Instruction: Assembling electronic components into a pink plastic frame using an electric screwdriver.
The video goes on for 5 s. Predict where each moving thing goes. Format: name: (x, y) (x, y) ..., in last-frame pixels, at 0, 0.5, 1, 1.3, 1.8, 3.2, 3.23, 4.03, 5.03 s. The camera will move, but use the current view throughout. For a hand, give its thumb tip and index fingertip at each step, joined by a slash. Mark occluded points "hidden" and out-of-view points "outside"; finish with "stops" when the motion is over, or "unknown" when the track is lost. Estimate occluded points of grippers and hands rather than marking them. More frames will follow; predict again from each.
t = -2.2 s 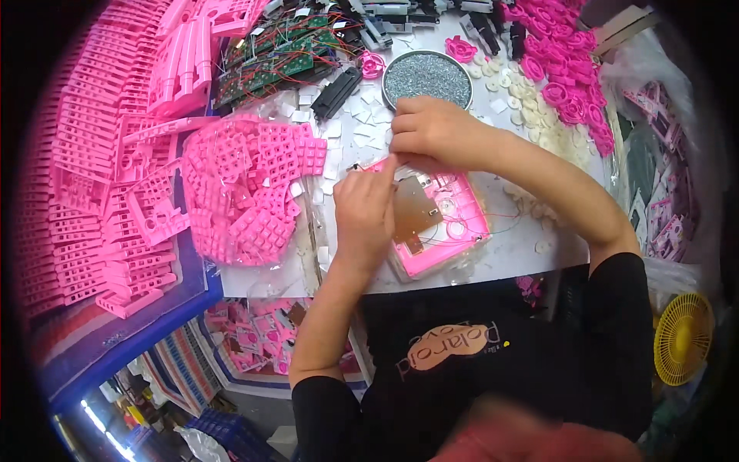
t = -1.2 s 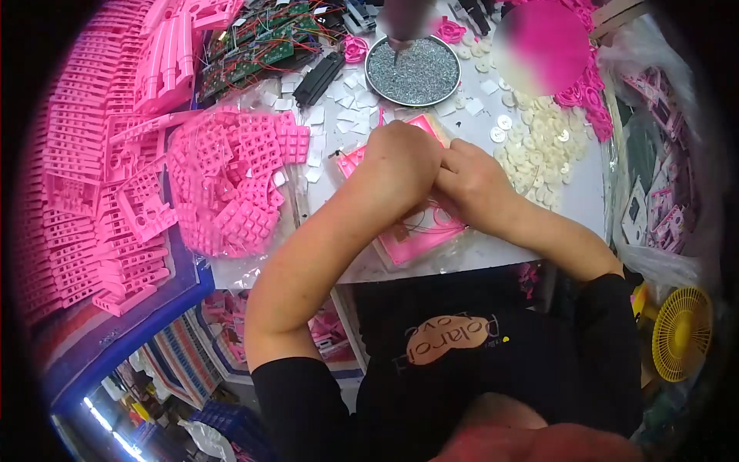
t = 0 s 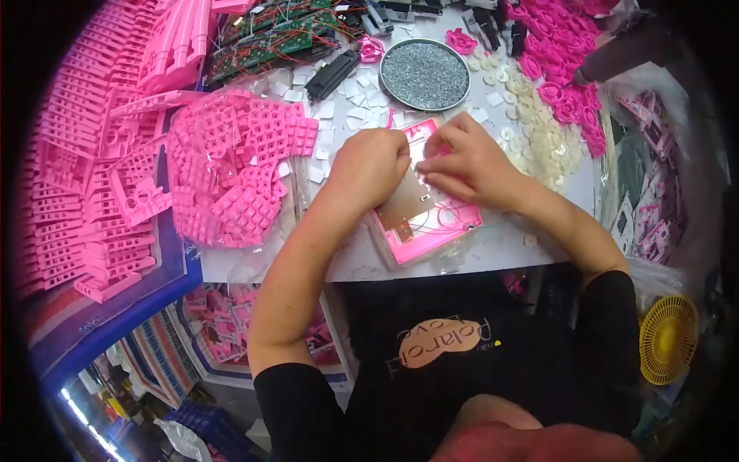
brown circuit board with wires: (403, 202) (403, 203) (398, 198) (400, 198) (386, 196) (399, 199) (400, 199) (389, 191) (397, 217)
black and grey plastic mechanism: hidden hidden hidden hidden hidden (490, 24) (490, 24) (427, 183) (403, 198)
left hand: (404, 158)/(397, 154) (401, 155)/(394, 154) (344, 139)/(338, 131) (377, 160)/(372, 143) (375, 155)/(367, 130) (389, 184)/(387, 178) (392, 182)/(389, 176) (369, 173)/(364, 169) (383, 200)/(387, 183)
right hand: (433, 179)/(427, 167) (438, 179)/(426, 172) (435, 185)/(427, 172) (403, 168)/(403, 150) (380, 156)/(389, 147) (505, 86)/(498, 63) (493, 69)/(485, 44) (429, 134)/(437, 139) (431, 202)/(406, 179)

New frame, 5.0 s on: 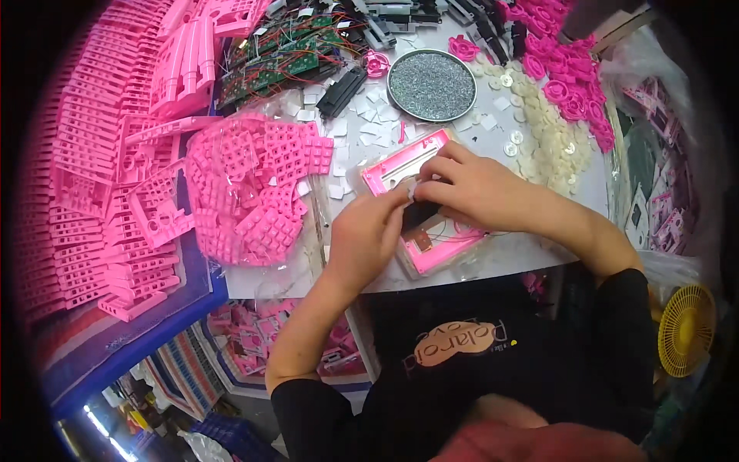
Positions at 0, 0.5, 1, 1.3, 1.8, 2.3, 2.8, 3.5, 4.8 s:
black and grey plastic mechanism: (420, 209) (410, 216) (418, 208) (421, 207) (425, 197) (420, 208) (420, 211) (438, 196) (426, 197)
left hand: (401, 213)/(403, 196) (407, 197)/(404, 194) (411, 186)/(409, 187) (419, 186)/(412, 188) (412, 190)/(410, 185) (421, 189)/(415, 185) (422, 187)/(414, 186) (433, 86)/(422, 83) (406, 190)/(401, 188)
right hand: (447, 211)/(421, 191) (434, 222)/(428, 199) (455, 210)/(443, 193) (457, 207)/(441, 187) (451, 202)/(436, 180) (456, 213)/(444, 194) (467, 223)/(453, 201) (609, 4)/outside (434, 203)/(430, 178)

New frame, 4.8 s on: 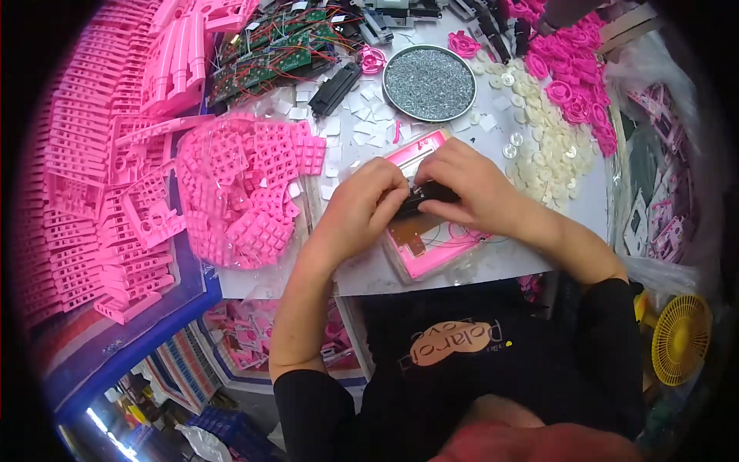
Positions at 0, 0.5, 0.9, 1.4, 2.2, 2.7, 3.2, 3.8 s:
left hand: (400, 192)/(396, 190) (399, 192)/(396, 190) (399, 199)/(398, 192) (390, 183)/(387, 181) (405, 187)/(398, 184) (405, 188)/(394, 188) (406, 187)/(399, 180) (414, 185)/(408, 181)
right hand: (429, 206)/(426, 180) (429, 212)/(424, 187) (427, 207)/(420, 185) (426, 207)/(419, 179) (434, 212)/(420, 175) (438, 215)/(424, 189) (439, 211)/(426, 193) (448, 221)/(437, 196)

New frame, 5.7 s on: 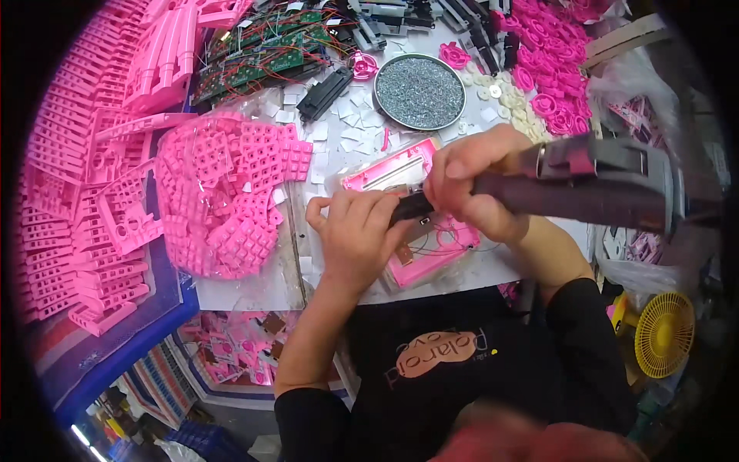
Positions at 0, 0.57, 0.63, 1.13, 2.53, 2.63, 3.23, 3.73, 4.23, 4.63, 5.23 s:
brown circuit board with wires: (404, 231) (404, 231) (404, 231) (404, 231) (396, 220) (387, 209) stops
black and grey plastic mechanism: (412, 204) (412, 217) (413, 217) (414, 216) (395, 174) (397, 178) (420, 211) (424, 209) (427, 207) (430, 206) (413, 219)
electric screwdriver: (577, 194) (562, 230) (561, 239) (553, 258) (588, 1) stops
left hand: (406, 221)/(396, 196) (412, 240)/(396, 213) (410, 238)/(397, 212) (412, 236)/(399, 215) (394, 233)/(372, 200) (394, 235)/(367, 202) (398, 237)/(395, 217) (405, 235)/(396, 215) (406, 233)/(399, 214) (415, 237)/(402, 214) (390, 217)/(384, 195)
right hand: (459, 215)/(451, 166) (444, 249)/(436, 209) (440, 255)/(439, 220) (419, 259)/(422, 237) (413, 163)/(422, 160) (424, 180)/(424, 162) (458, 209)/(439, 192) (451, 217)/(439, 195) (452, 215)/(438, 186) (451, 214)/(442, 185) (438, 224)/(427, 203)

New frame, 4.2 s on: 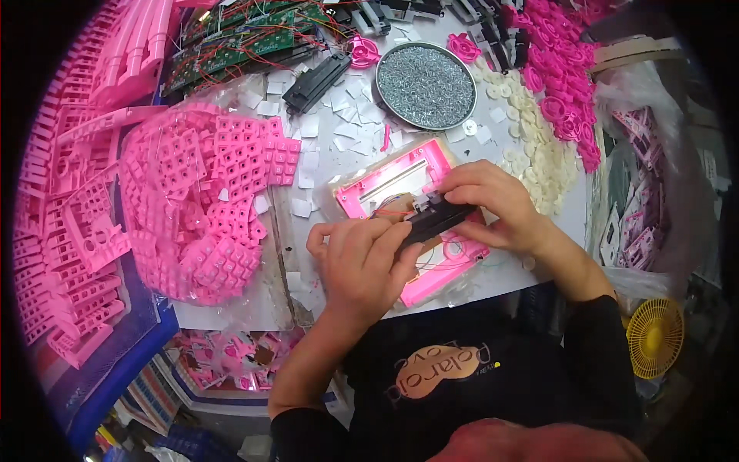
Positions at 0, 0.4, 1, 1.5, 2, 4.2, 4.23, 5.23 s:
pink plastic frame: (409, 219) (409, 219) (409, 219) (409, 219) (409, 219) (433, 236) (432, 236) (426, 234)
brown circuit board with wires: (396, 216) (396, 216) (396, 216) (396, 216) (396, 216) (454, 257) (453, 257) (427, 249)
black and grey plastic mechanism: (433, 218) (437, 217) (418, 232) (414, 238) (421, 234) (434, 182) (433, 182) hidden
electric screwdriver: (628, 17) (628, 17) (628, 17) hidden hidden (719, 255) (721, 260) (616, 138)
left hand: (408, 246)/(404, 227) (418, 250)/(408, 227) (393, 231)/(387, 205) (400, 225)/(395, 229) (385, 242)/(381, 200) (442, 216)/(442, 217) (441, 219)/(441, 221) (433, 200)/(428, 171)
right hand: (458, 225)/(449, 196) (457, 225)/(453, 195) (444, 237)/(436, 216) (440, 240)/(429, 219) (450, 238)/(443, 218) (613, 249)/(603, 203) (614, 258)/(604, 210) (464, 175)/(435, 126)

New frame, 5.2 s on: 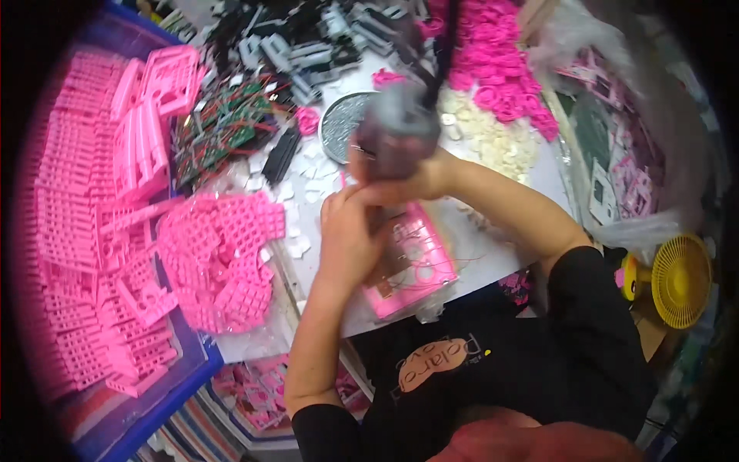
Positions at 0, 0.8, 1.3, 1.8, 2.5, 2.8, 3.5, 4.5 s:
electric screwdriver: (398, 133) (438, 14) outside stops
dark pink ring-shaped piece: hidden (469, 62) (431, 256) (411, 252) stops
pink plastic frame: (144, 293) (144, 293) (144, 293) (148, 293) (153, 294) (132, 289) (424, 293) (388, 199)
left hand: (391, 220)/(379, 199) (290, 410)/(269, 396) (427, 275)/(421, 271) (424, 298)/(415, 262) (156, 306)/(161, 302) (145, 309)/(144, 307) (367, 321)/(321, 273) (405, 268)/(394, 233)
right hand: (367, 199)/(345, 171) (474, 69)/(467, 50) (435, 247)/(433, 234) (416, 243)/(413, 234) (442, 238)/(432, 225) (447, 242)/(444, 236) (448, 261)/(417, 249) (533, 199)/(524, 178)

